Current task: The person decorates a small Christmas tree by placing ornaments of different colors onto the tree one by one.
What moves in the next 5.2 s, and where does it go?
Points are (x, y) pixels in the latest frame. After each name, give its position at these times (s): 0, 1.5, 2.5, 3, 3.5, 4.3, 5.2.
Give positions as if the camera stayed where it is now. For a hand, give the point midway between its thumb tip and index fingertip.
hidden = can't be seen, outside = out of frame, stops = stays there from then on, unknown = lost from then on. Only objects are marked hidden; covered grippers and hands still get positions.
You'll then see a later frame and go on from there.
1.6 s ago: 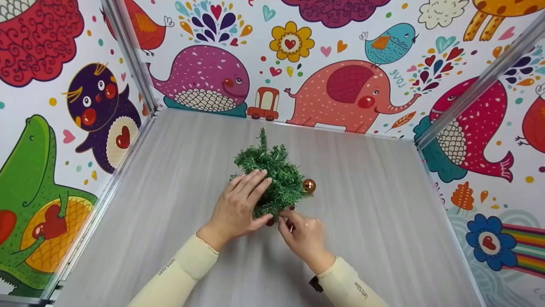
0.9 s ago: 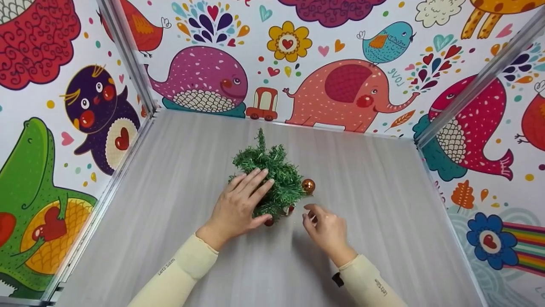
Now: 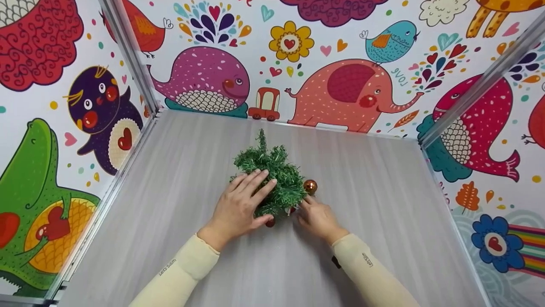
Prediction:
red and white ball ornament: (292, 210) (292, 209) hidden hidden hidden (314, 200) (293, 204)
left hand: (274, 203) (261, 200) (250, 195) (250, 195) (250, 196) (253, 197) (264, 201)
right hand: (297, 213) (293, 208) (296, 209) (296, 210) (295, 209) (314, 203) (294, 208)

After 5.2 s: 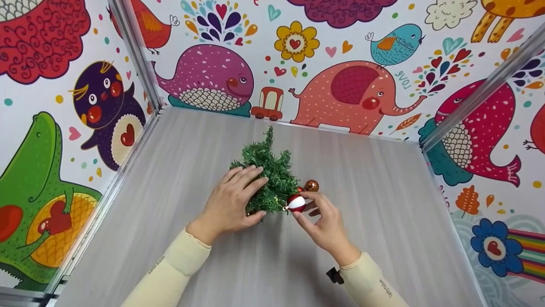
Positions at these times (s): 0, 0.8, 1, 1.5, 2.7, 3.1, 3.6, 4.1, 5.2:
red and white ball ornament: (296, 203) (289, 210) (285, 218) (273, 223) (267, 225) stops
left hand: (267, 200) (269, 209) (269, 211) (270, 212) (262, 215) (263, 209) stops
right hand: (297, 207) (289, 215) (286, 222) (278, 218) (277, 218) (279, 213) (280, 209) (279, 207) (276, 211)

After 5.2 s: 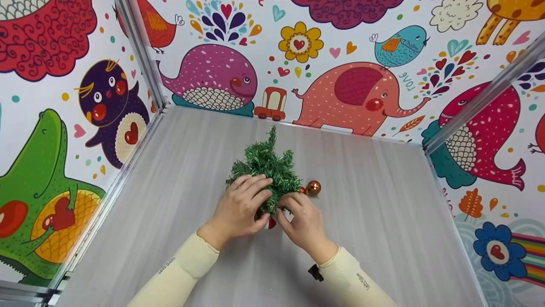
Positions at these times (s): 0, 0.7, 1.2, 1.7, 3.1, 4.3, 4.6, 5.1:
left hand: (268, 208) (274, 204) (275, 203) (273, 204) (266, 204) (251, 193) (248, 191) (247, 192)
right hand: (278, 211) (301, 203) (323, 200) (321, 191) (314, 190) stops

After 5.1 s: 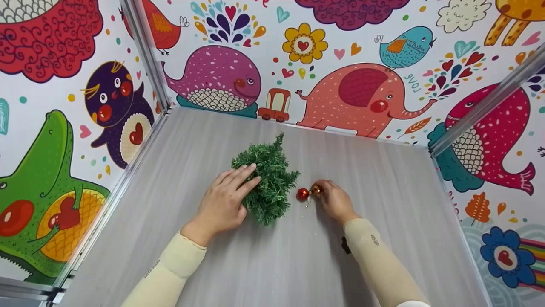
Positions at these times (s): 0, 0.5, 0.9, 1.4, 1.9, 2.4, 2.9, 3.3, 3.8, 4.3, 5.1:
shiny copper ball ornament: (317, 189) (319, 189) (323, 187) (322, 189) (314, 189) (310, 191) (303, 195) (298, 197) (291, 201) (289, 208) (285, 220)
left hand: (249, 193) (250, 196) (250, 197) (253, 197) (257, 197) (259, 196) (265, 198) (269, 203) (273, 212) (268, 211) (265, 211)
right hand: (317, 192) (320, 191) (323, 191) (323, 193) (315, 194) (311, 196) (305, 200) (300, 201) (293, 205) (289, 212) (285, 223)

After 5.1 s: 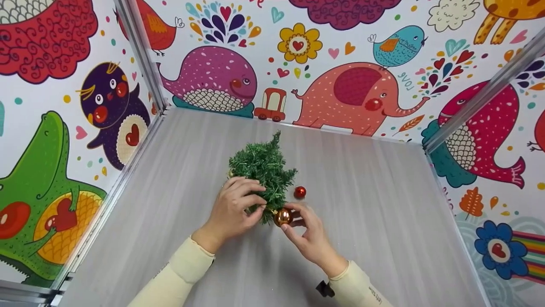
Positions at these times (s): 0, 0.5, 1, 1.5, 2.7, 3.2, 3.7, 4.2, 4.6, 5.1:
shiny copper ball ornament: (283, 217) (276, 223) (267, 236) (271, 232) (267, 230) (266, 227) (268, 229) (266, 228) stops
left hand: (263, 208) (265, 216) (267, 216) (260, 222) (258, 220) (259, 218) (259, 217) (260, 218) (260, 218) (267, 213)
right hand: (283, 219) (280, 227) (271, 226) (270, 226) (272, 223) (273, 224) (274, 222) (273, 225) (273, 226) (277, 227)

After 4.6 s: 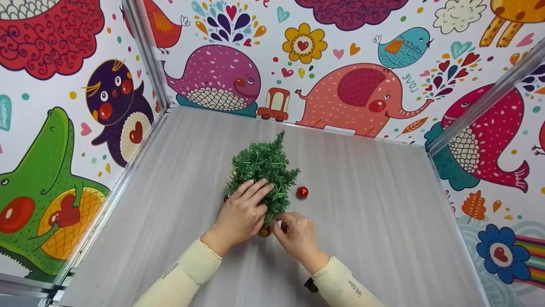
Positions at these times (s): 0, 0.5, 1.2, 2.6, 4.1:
left hand: (262, 217) (270, 213) (273, 210) unknown
right hand: (275, 226) (279, 226) (312, 210) (304, 194) (302, 195)

